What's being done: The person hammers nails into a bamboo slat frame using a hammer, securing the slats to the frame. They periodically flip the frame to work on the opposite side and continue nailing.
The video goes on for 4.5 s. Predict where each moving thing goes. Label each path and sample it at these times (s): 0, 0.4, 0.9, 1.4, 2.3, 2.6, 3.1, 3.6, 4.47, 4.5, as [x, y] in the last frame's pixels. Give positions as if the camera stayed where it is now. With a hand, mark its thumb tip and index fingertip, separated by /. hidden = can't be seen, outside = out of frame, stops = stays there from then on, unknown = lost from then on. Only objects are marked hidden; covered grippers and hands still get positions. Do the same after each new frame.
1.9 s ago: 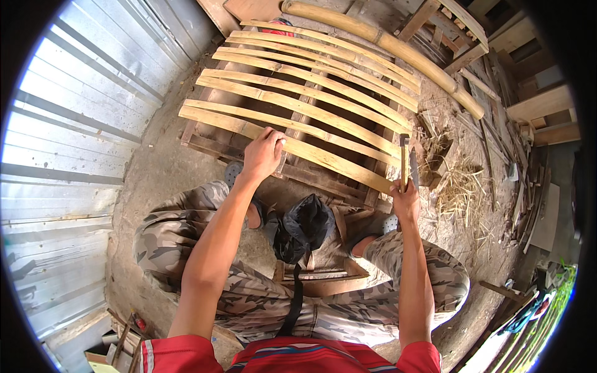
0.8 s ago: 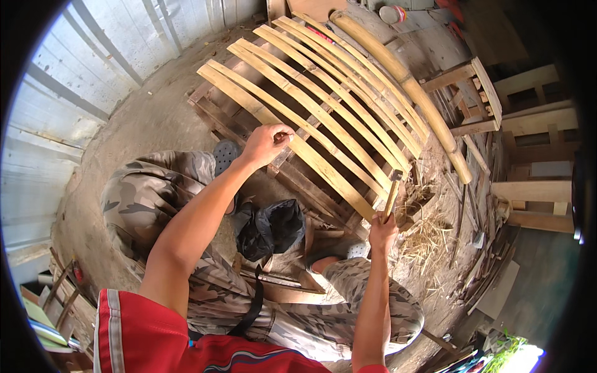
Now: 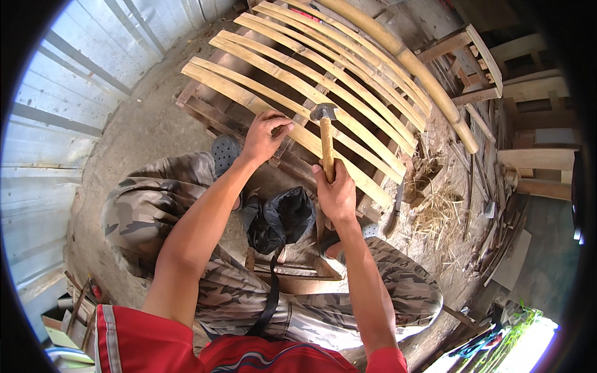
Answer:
claw hammer with wooden handle: [326, 142] [323, 144] [309, 145] [312, 146] [315, 143] [322, 147] [311, 138] [322, 149] [332, 140] [330, 149]
left hand: [291, 127]/[289, 122] [289, 127]/[288, 122] [288, 130]/[289, 125] [288, 131]/[290, 126] [288, 131]/[291, 127] [275, 109]/[269, 97] [286, 87]/[268, 66] [288, 88]/[271, 68] stops
right hand: [316, 166]/[327, 170] [312, 168]/[323, 173] [303, 166]/[315, 172] [305, 170]/[317, 174] [307, 167]/[319, 173] [313, 169]/[324, 174] [302, 163]/[316, 171] stops

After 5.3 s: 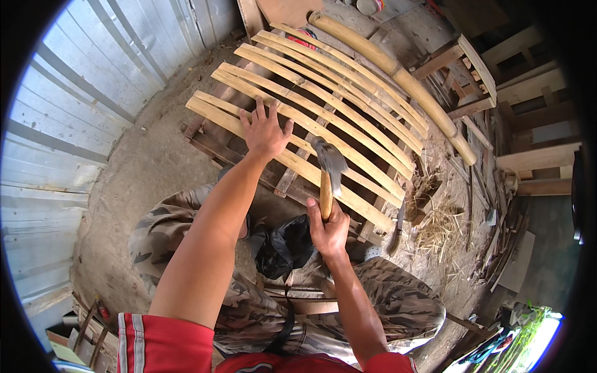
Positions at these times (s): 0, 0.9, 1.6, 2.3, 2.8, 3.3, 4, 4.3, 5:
claw hammer with wooden handle: [326, 185] [326, 197] [312, 182] [391, 231] [384, 225] [375, 235] [372, 240] stops
left hand: [290, 121]/[273, 101] [291, 121]/[275, 101] [290, 121]/[274, 101] [297, 137]/[285, 111] [287, 248]/[293, 246] [281, 239]/[280, 234] [279, 242]/[278, 233] [281, 238]/[277, 231] [283, 239]/[282, 234]
right hand: [309, 200]/[315, 212] [306, 203]/[308, 213] [300, 201]/[304, 210] [396, 251]/[399, 251] [391, 246]/[393, 245] [387, 257]/[385, 254] [386, 263]/[385, 262] [388, 262]/[386, 261] [385, 259]/[385, 257]

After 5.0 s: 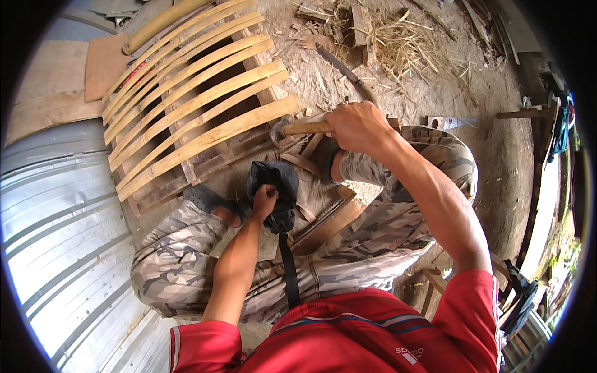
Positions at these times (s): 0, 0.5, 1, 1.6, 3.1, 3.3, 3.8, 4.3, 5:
claw hammer with wooden handle: [305, 129] [300, 91] [310, 78] [309, 88] [302, 90] [302, 90] [299, 90] [299, 89] [296, 106]
left hand: [276, 191]/[273, 187] [285, 187]/[284, 184] [268, 109]/[266, 106] [266, 115]/[263, 112] [268, 114]/[266, 111] stops
right hand: [338, 131]/[338, 128] [323, 109]/[332, 106] [305, 100]/[312, 107] [300, 108]/[307, 112] [295, 110]/[304, 112] [294, 109]/[305, 112] [294, 110]/[303, 112] [295, 110]/[304, 111] [295, 133]/[310, 134]

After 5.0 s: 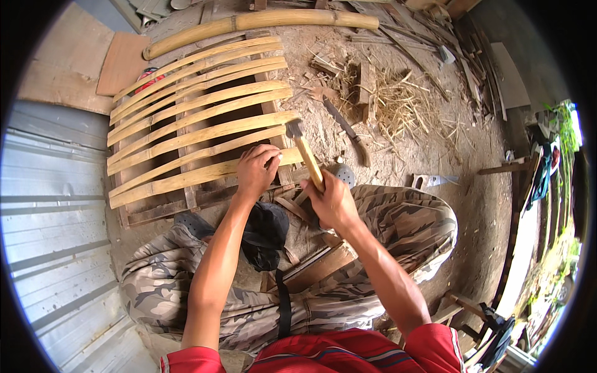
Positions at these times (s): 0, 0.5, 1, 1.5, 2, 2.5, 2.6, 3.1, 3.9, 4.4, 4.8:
claw hammer with wooden handle: [307, 156] [306, 165] [303, 165] [302, 168] [313, 166] [310, 168] [308, 168] [308, 169] [310, 171] [312, 163] [314, 167]
left hand: [279, 157]/[277, 154] [282, 156]/[282, 152] [282, 157]/[282, 154] [282, 157]/[281, 155] [271, 140]/[266, 150] [280, 158]/[281, 154] [283, 159]/[284, 155] [285, 157]/[285, 154] [285, 158]/[285, 155] [271, 149]/[270, 143] [271, 148]/[270, 143]
right hand: [302, 180]/[314, 184] [299, 188]/[311, 192] [298, 191]/[309, 195] [299, 191]/[311, 196] [304, 187]/[319, 191] [304, 189]/[319, 198] stops

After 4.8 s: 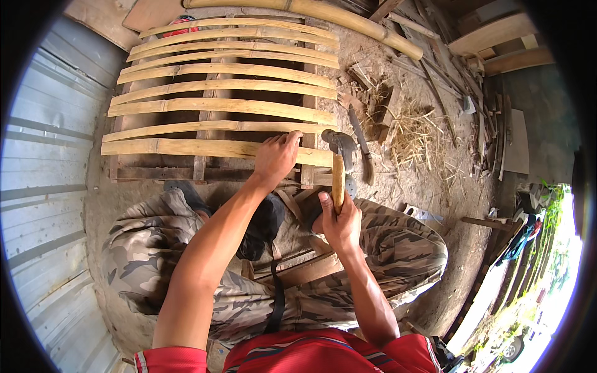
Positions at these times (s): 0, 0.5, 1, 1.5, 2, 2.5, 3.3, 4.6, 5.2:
claw hammer with wooden handle: [339, 174] [326, 177] [333, 177] [321, 182] [334, 184] [327, 181] [324, 183] [333, 195] [336, 187]

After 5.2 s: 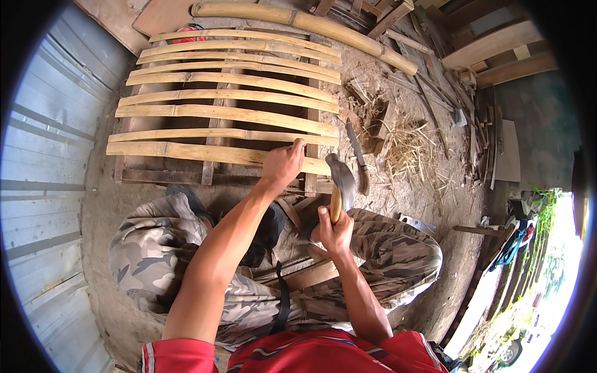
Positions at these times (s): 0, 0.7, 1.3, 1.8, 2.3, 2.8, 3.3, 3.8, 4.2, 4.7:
claw hammer with wooden handle: [337, 195] [341, 202] [337, 190] [329, 188] [332, 185] [329, 182] [376, 147] [354, 113] [346, 108] [361, 114]
left hand: [303, 149]/[301, 145] [304, 152]/[303, 148] [302, 147]/[300, 143] [302, 149]/[301, 144] [300, 149]/[300, 144] [307, 152]/[299, 148] [301, 153]/[298, 149] [180, 135]/[170, 155] [152, 133]/[161, 134] [151, 136]/[160, 129]
right hand: [317, 205]/[321, 211] [319, 207]/[321, 214] [317, 200]/[321, 208] [315, 200]/[320, 216] [317, 197]/[322, 215] [318, 199]/[325, 221] [369, 169]/[379, 187] [355, 136]/[367, 145] [352, 133]/[365, 143] [366, 135]/[378, 143]

